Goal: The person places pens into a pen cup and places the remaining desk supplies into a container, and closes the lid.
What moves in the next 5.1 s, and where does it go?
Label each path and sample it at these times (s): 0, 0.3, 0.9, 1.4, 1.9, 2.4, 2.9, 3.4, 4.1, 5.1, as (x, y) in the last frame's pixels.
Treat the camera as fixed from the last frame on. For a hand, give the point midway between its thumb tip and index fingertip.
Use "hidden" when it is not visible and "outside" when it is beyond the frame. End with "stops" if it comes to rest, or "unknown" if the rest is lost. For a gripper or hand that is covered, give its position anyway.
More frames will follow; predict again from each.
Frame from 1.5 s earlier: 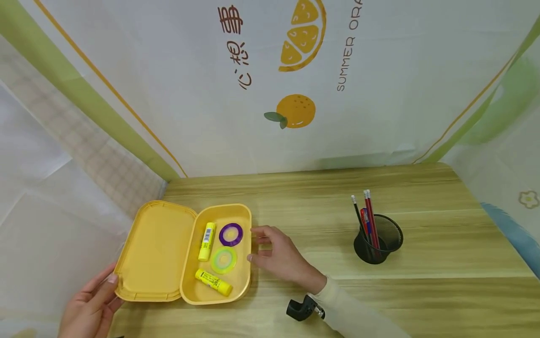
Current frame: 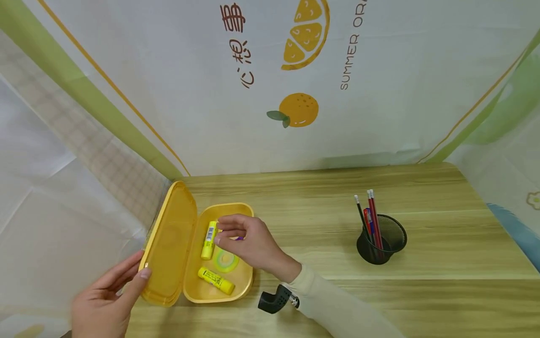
yellow hinged container lid: (170, 244) (183, 242) (202, 235) (203, 238) (198, 245) (198, 245) (201, 247) (208, 250) (214, 254) (220, 253)
left hand: (142, 260) (163, 258) (195, 261) (200, 263) (177, 257) (165, 252) (172, 255) (174, 256) (180, 258) (187, 255)
right hand: (211, 231) (204, 234) (194, 240) (196, 243) (203, 241) (207, 241) (213, 240) (231, 240) (240, 249) (246, 247)

